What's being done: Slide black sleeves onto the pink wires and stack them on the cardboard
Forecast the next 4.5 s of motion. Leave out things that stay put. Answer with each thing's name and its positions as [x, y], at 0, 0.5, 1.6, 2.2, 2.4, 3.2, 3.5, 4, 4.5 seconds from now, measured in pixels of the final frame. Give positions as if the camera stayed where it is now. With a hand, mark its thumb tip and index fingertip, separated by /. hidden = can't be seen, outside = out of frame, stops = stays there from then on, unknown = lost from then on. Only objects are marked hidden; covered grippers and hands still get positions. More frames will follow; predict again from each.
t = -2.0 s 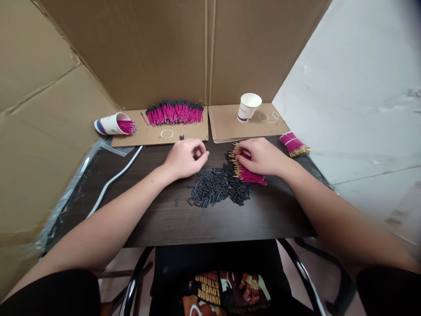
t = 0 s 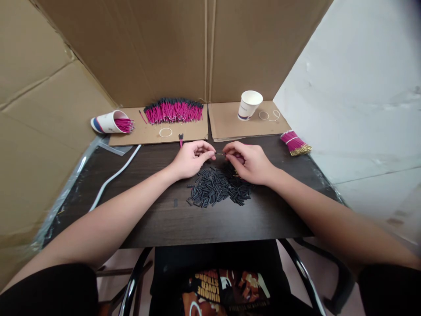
small black sleeve: [214, 154] [215, 154] [218, 156] [219, 156] [219, 157] [218, 155] [216, 152] [223, 152] [228, 147]
left hand: [215, 154]/[214, 154] [216, 154]/[215, 154] [220, 159]/[219, 156] [221, 159]/[220, 156] [221, 159]/[220, 156] [219, 158]/[217, 153] [219, 160]/[217, 151] [224, 164]/[221, 161] [224, 164]/[222, 164]
right hand: [229, 156]/[225, 156] [229, 156]/[225, 155] [228, 158]/[223, 157] [228, 158]/[224, 157] [228, 158]/[223, 157] [229, 157]/[227, 159] [227, 155]/[226, 156] [220, 162]/[225, 160] [218, 163]/[221, 161]

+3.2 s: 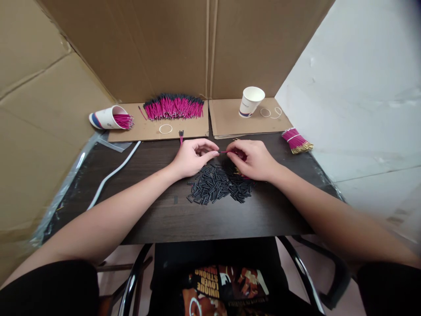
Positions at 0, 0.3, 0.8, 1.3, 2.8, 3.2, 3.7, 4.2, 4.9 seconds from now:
pink wire with gold tip: [224, 152] [225, 150] [222, 156] [223, 154] [180, 139] [180, 141] [181, 143] [181, 143] hidden
small black sleeve: [218, 152] [217, 149] [224, 149] [229, 143] [182, 133] [182, 132] [182, 132] [182, 132] hidden
pink wire with gold tip: hidden hidden hidden hidden hidden hidden hidden [243, 157] [225, 155]
small black sleeve: hidden hidden hidden hidden hidden hidden hidden [215, 164] [217, 153]
left hand: [220, 155]/[218, 150] [220, 158]/[217, 148] [224, 161]/[221, 159] [225, 161]/[222, 162] [183, 145]/[176, 150] [192, 147]/[186, 150] [215, 167]/[216, 168] [216, 166]/[215, 167] [217, 155]/[218, 151]
right hand: [230, 154]/[228, 156] [228, 152]/[227, 153] [221, 159]/[225, 157] [219, 160]/[222, 159] [223, 159]/[223, 158] [231, 156]/[231, 158] [245, 166]/[246, 168] [241, 163]/[244, 166] [228, 155]/[227, 158]

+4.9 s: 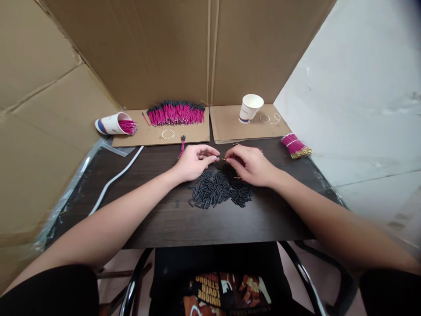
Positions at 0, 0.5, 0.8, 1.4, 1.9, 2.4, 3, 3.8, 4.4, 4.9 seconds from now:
pink wire with gold tip: [226, 160] [226, 158] [226, 157] [225, 159] [225, 161] [224, 161] [224, 161] [223, 157] [222, 158] [191, 142]
small black sleeve: [218, 158] [218, 157] [219, 157] [221, 158] [222, 160] [221, 160] [221, 160] [216, 156] [226, 149] [190, 133]
left hand: [218, 159]/[219, 155] [219, 160]/[219, 157] [219, 160]/[219, 158] [221, 161]/[221, 159] [221, 163]/[222, 160] [222, 164]/[222, 159] [221, 163]/[219, 157] [221, 163]/[218, 151] [226, 165]/[222, 163] [194, 149]/[191, 153]
right hand: [229, 160]/[228, 163] [228, 159]/[226, 161] [230, 157]/[224, 157] [230, 161]/[224, 157] [232, 161]/[223, 156] [230, 162]/[221, 159] [229, 163]/[219, 159] [230, 157]/[227, 159] [222, 160]/[221, 160] [225, 163]/[223, 161]

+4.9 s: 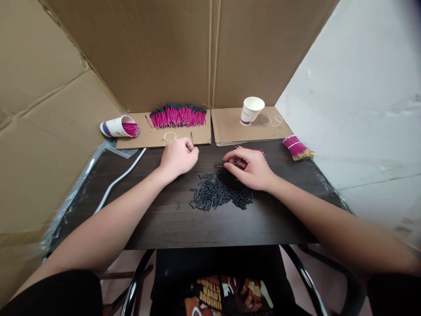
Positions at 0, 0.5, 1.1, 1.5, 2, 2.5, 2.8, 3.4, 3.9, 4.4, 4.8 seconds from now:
pink wire with gold tip: [193, 144] [184, 146] [185, 147] [185, 148] [185, 149] [185, 149] hidden hidden hidden hidden hidden
pink wire with gold tip: [224, 166] [223, 166] [224, 166] [226, 167] [226, 168] [229, 154] [228, 156] [229, 154] [229, 156] stops
small black sleeve: hidden hidden hidden hidden hidden hidden [219, 168] [216, 157] stops
left hand: [196, 151]/[193, 155] [184, 156]/[182, 157] [186, 156]/[183, 156] [190, 154]/[185, 155] [215, 172]/[212, 170] [220, 170]/[222, 170] [218, 167]/[218, 169] [215, 157]/[215, 159] stops
right hand: [226, 165]/[225, 162] [227, 167]/[225, 167] [226, 168]/[224, 168] [231, 166]/[231, 166] [231, 167]/[230, 169] [232, 156]/[232, 159] [232, 156]/[232, 159] [235, 153]/[235, 157] [234, 155]/[234, 159] stops

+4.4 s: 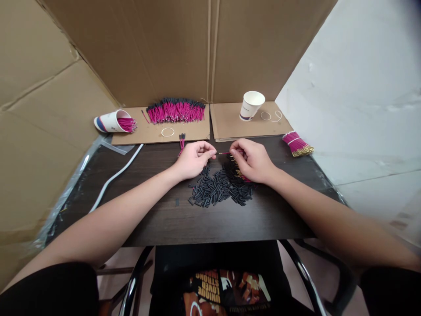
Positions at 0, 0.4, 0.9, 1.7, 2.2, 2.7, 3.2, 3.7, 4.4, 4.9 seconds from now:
small black sleeve: [216, 154] [217, 154] [218, 155] [219, 155] [219, 155] [219, 154] [219, 155] [219, 155] [223, 146] [224, 146]
left hand: [215, 152]/[214, 153] [216, 153]/[215, 154] [217, 154]/[216, 155] [218, 154]/[218, 154] [220, 156]/[219, 153] [221, 155]/[219, 152] [221, 156]/[219, 153] [221, 157]/[219, 153] [223, 159]/[221, 155] [226, 163]/[224, 161]
right hand: [232, 152]/[233, 155] [232, 152]/[232, 156] [232, 152]/[232, 155] [231, 153]/[231, 155] [230, 154]/[230, 156] [231, 155]/[230, 157] [230, 155]/[230, 158] [229, 156]/[229, 159] [228, 152]/[230, 154] [222, 160]/[223, 158]

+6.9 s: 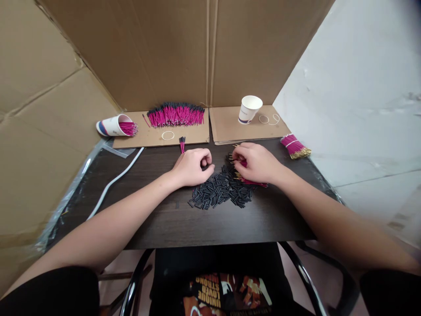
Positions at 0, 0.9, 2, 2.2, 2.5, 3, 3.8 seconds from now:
pink wire with gold tip: hidden [235, 159] [230, 158] [226, 160] stops
small black sleeve: hidden [219, 168] [216, 159] stops
left hand: [212, 168]/[208, 166] [220, 168]/[220, 170] [216, 160]/[216, 159] [217, 160]/[216, 159] stops
right hand: [238, 163]/[238, 162] [234, 160]/[236, 164] [232, 158]/[231, 160] [230, 159]/[228, 162] stops

